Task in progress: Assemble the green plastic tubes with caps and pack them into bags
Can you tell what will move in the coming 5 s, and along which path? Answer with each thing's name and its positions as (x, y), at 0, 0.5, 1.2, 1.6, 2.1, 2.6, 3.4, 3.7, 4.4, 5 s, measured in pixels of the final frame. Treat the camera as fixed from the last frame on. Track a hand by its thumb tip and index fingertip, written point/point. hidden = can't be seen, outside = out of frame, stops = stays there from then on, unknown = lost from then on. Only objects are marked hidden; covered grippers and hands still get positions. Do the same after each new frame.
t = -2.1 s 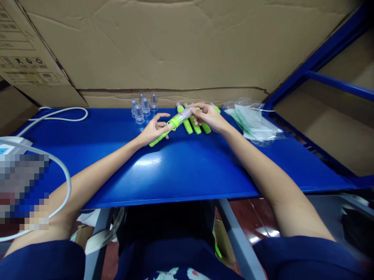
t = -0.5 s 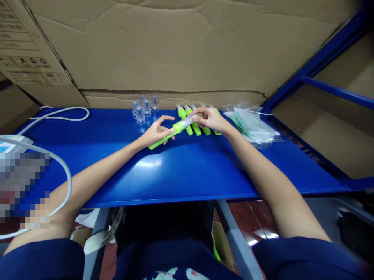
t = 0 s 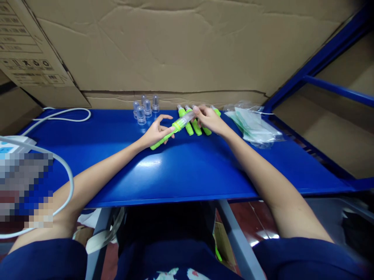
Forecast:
green plastic tube: (168, 134) (168, 135) (167, 129) (166, 125) (168, 125) (173, 120) (176, 123) stops
green plastic tube: (187, 124) (187, 124) (187, 124) (187, 124) (187, 124) (187, 124) (187, 124) (187, 124) (183, 120) (181, 114)
clear plastic cap: (188, 117) (186, 122) (177, 109) (163, 110) (166, 111) (171, 108) stops
clear plastic cap: (141, 116) (141, 116) (141, 116) (141, 116) (141, 116) (141, 116) (140, 114) (141, 114) (146, 115) (156, 110)
left hand: (177, 129)/(173, 120) (178, 130)/(173, 121) (172, 121)/(164, 115) (164, 121)/(158, 115) (164, 126)/(165, 119) (160, 123)/(166, 117) (146, 115)/(142, 107) (146, 117)/(143, 107) (153, 121)/(150, 111) (156, 106)/(157, 108)
right hand: (192, 107)/(191, 117) (187, 113)/(189, 120) (180, 114)/(181, 115) (164, 144)/(162, 133) (166, 141)/(164, 133) (171, 136)/(170, 128) (184, 121)/(185, 117) (183, 111)/(184, 108) (178, 117)/(180, 111) (175, 109)/(176, 103)

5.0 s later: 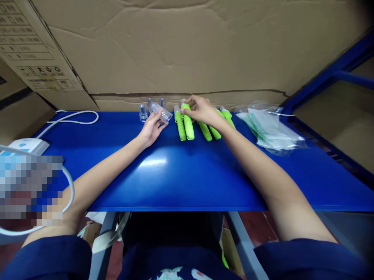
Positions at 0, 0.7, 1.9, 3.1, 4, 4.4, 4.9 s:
green plastic tube: (188, 122) (164, 137) (167, 142) (172, 144) (172, 133) (168, 133) (168, 134)
clear plastic cap: (162, 113) (165, 113) (180, 106) (180, 113) (188, 117) (187, 122) (187, 126)
left hand: (162, 109)/(163, 110) (159, 107)/(170, 109) (172, 118)/(177, 118) (177, 132)/(176, 115) (181, 133)/(174, 119) (179, 130)/(169, 127) (179, 134)/(165, 130)
right hand: (182, 111)/(183, 104) (174, 109)/(170, 111) (180, 108)/(181, 109) (181, 108)/(179, 108) (180, 108)/(194, 118) (186, 125)/(189, 121) (186, 123)/(193, 131)

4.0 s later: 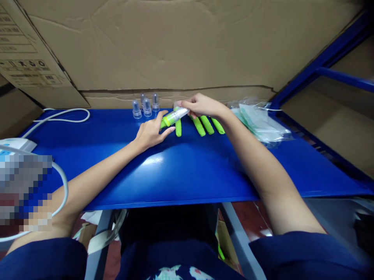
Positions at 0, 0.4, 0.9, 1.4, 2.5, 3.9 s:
clear plastic cap: (181, 113) (181, 117) (181, 121) (179, 119) (179, 118) (178, 107)
left hand: (174, 129)/(167, 115) (173, 126)/(162, 123) (173, 130)/(159, 126) (169, 124)/(158, 128) (170, 123)/(158, 128) (162, 110)/(165, 127)
right hand: (172, 104)/(187, 113) (180, 120)/(182, 117) (179, 119)/(187, 127) (179, 118)/(186, 123) (178, 113)/(186, 122) (176, 99)/(181, 104)

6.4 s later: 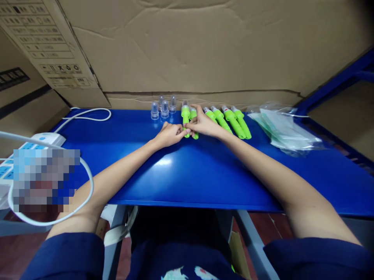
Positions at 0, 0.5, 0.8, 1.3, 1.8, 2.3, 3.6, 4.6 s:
green plastic tube: (211, 117) (211, 117) (211, 117) (214, 125) (208, 126) (210, 128) (196, 126) (189, 122)
clear plastic cap: (154, 111) (154, 111) (154, 111) (155, 109) (157, 109) (155, 109) (182, 125) (167, 123)
left hand: (190, 130)/(181, 137) (183, 125)/(177, 133) (172, 117)/(173, 114) (159, 114)/(155, 96) (160, 115)/(158, 101) (164, 111)/(154, 100) (191, 135)/(186, 118) (179, 125)/(171, 119)
right hand: (184, 126)/(187, 107) (182, 127)/(184, 118) (182, 126)/(185, 122) (212, 110)/(215, 112) (204, 119)/(204, 111) (204, 120)/(206, 111) (193, 126)/(189, 113) (202, 119)/(199, 126)

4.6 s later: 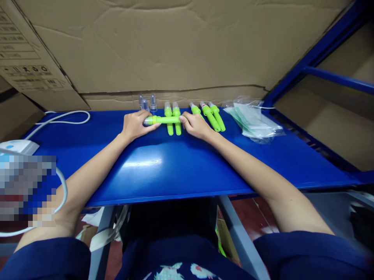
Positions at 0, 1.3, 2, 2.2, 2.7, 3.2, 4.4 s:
left hand: (159, 123)/(151, 118) (163, 129)/(150, 122) (159, 121)/(148, 118) (159, 120)/(148, 120) (159, 124)/(148, 119) stops
right hand: (179, 116)/(179, 122) (177, 123)/(179, 125) (179, 120)/(178, 115) (180, 120)/(178, 118) (177, 122)/(176, 116) (178, 125)/(176, 121) (177, 120)/(177, 124)

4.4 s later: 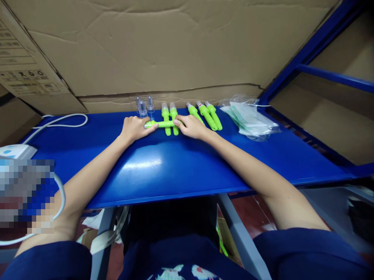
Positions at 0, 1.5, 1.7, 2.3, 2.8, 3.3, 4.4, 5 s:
green plastic tube: (164, 124) (192, 104) (190, 108) (183, 115) (181, 119) (180, 122) stops
green plastic tube: (195, 114) (195, 114) (195, 114) (195, 114) (195, 114) (195, 114) (196, 123) (174, 119)
clear plastic cap: (146, 124) (176, 103) (176, 106) (171, 108) (171, 108) (176, 106) stops
left hand: (156, 125)/(147, 123) (146, 117)/(146, 110) (147, 118)/(147, 113) (147, 117)/(147, 114) (148, 118)/(147, 115) (149, 119)/(147, 115) (148, 116)/(148, 116) (139, 105)/(147, 106)
right hand: (174, 121)/(174, 124) (189, 106)/(192, 101) (187, 109)/(190, 104) (183, 121)/(182, 112) (181, 126)/(180, 113) (182, 119)/(183, 111) (189, 116)/(191, 110) (177, 122)/(170, 112)

